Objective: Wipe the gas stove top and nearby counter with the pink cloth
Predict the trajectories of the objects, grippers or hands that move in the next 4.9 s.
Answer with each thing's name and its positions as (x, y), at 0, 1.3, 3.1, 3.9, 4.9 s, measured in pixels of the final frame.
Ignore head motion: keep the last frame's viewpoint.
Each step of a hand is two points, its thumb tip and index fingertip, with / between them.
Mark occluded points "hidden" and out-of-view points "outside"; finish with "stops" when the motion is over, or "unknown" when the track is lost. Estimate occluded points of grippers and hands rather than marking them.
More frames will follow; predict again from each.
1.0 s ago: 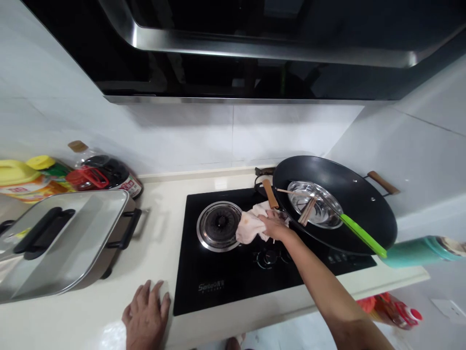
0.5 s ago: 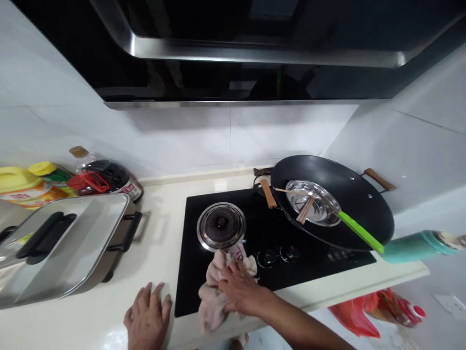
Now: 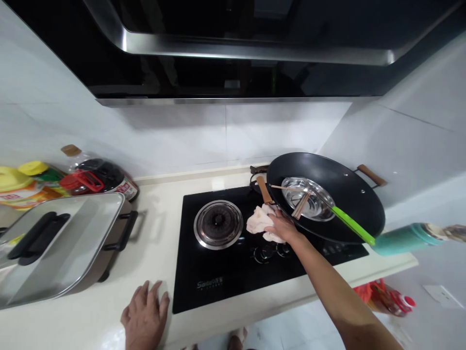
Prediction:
pink cloth: (264, 223) (291, 274) (299, 266) (302, 245) (250, 285)
right hand: (267, 229)/(267, 217) (288, 270)/(290, 272) (290, 234)/(285, 227) (278, 238)/(278, 243) (227, 263)/(224, 262)

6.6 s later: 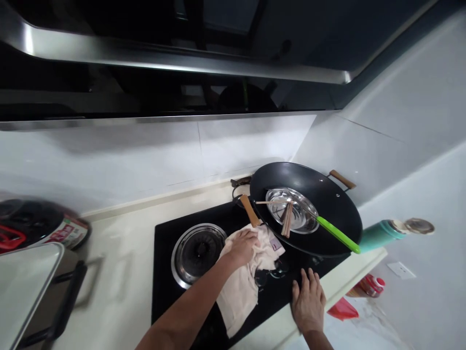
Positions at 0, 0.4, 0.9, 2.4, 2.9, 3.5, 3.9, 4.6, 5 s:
pink cloth: (245, 270) (246, 276) (234, 265) (158, 241) (153, 303) (183, 323) (176, 276) (193, 235) (224, 245)
left hand: (254, 248)/(261, 245) (280, 258)/(288, 257) (248, 235)/(246, 220) (186, 235)/(184, 225) (191, 299)/(187, 280) (169, 310)/(154, 293) (179, 247)/(168, 233) (225, 236)/(219, 227) (240, 259)/(236, 257)

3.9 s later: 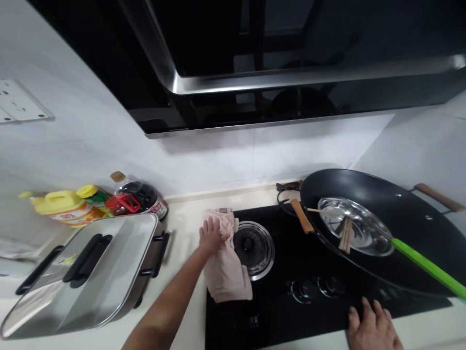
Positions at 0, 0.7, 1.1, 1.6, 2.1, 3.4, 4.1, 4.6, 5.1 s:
pink cloth: (224, 259) (240, 227) (269, 243) (259, 277) (237, 275) (242, 225) (275, 249) (300, 258) (275, 307)
left hand: (228, 234)/(219, 221) (270, 234)/(263, 225) (285, 260)/(280, 257) (251, 291)/(249, 291) (225, 280)/(228, 266) (273, 229)/(271, 224) (280, 232)/(264, 217) (316, 261)/(311, 242) (282, 308)/(280, 279)

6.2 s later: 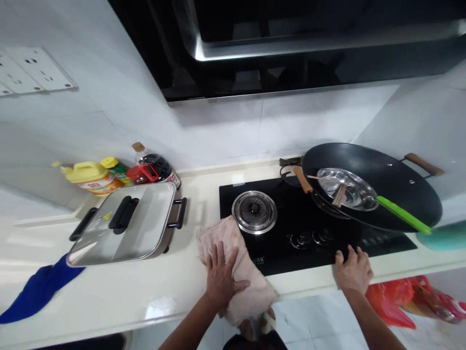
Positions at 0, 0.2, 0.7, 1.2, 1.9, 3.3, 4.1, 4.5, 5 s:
pink cloth: (233, 268) (233, 268) (244, 270) (276, 267) (277, 237) (312, 219) (280, 238) (270, 264) (240, 259)
left hand: (247, 281)/(234, 248) (245, 278)/(233, 252) (245, 280)/(252, 263) (256, 244)/(248, 237) (281, 240)/(282, 226) (329, 221)/(331, 211) (291, 244)/(289, 227) (268, 271)/(268, 250) (189, 277)/(186, 264)
right hand: (341, 252)/(349, 246) (334, 257)/(338, 251) (299, 293)/(291, 295) (359, 251)/(355, 247) (356, 252)/(356, 247) (356, 250)/(356, 246) (359, 253)/(359, 250) (274, 269)/(273, 254) (221, 285)/(221, 263)

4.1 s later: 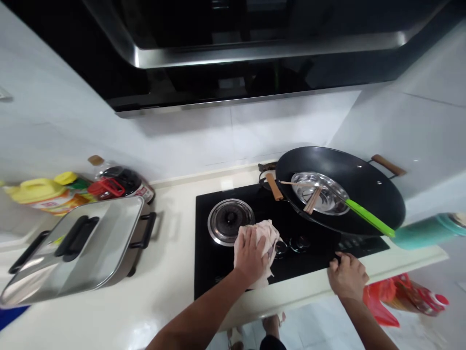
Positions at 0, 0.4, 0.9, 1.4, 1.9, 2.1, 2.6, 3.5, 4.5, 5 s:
pink cloth: (258, 250) (245, 281) (214, 279) (295, 288) (328, 265) (335, 257) (306, 236) (247, 260) (295, 277) (284, 289)
left hand: (268, 256)/(266, 237) (243, 289)/(243, 266) (157, 304)/(157, 288) (157, 302)/(157, 287) stops
right hand: (336, 260)/(337, 256) (249, 287)/(249, 269) (191, 312)/(194, 285) (285, 289)/(282, 275) (324, 261)/(320, 246) (325, 247)/(322, 236) (297, 233)/(288, 226) (237, 284)/(231, 276) (289, 259)/(293, 244) (275, 275)/(273, 260)

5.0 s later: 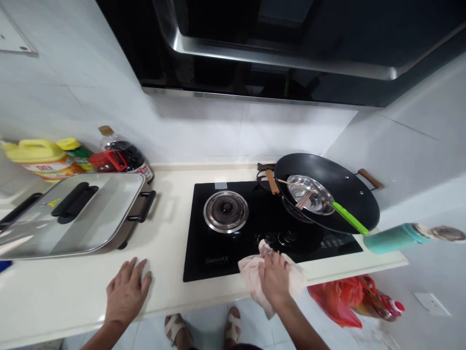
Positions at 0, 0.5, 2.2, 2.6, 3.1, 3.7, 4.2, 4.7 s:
pink cloth: (268, 276) (242, 244) (281, 219) (311, 238) (248, 270) (212, 271) (284, 275) (202, 273)
left hand: (145, 273)/(144, 262) (145, 274)/(144, 262) (196, 268)/(197, 253) (196, 268)/(196, 253) (196, 269)/(197, 254) (189, 270)/(191, 253) (192, 269)/(194, 256) (184, 271)/(181, 254)
right hand: (261, 263)/(261, 251) (233, 238)/(226, 235) (279, 222)/(285, 215) (314, 239)/(318, 235) (247, 283)/(249, 266) (199, 285)/(198, 262) (277, 281)/(276, 268) (183, 288)/(183, 263)

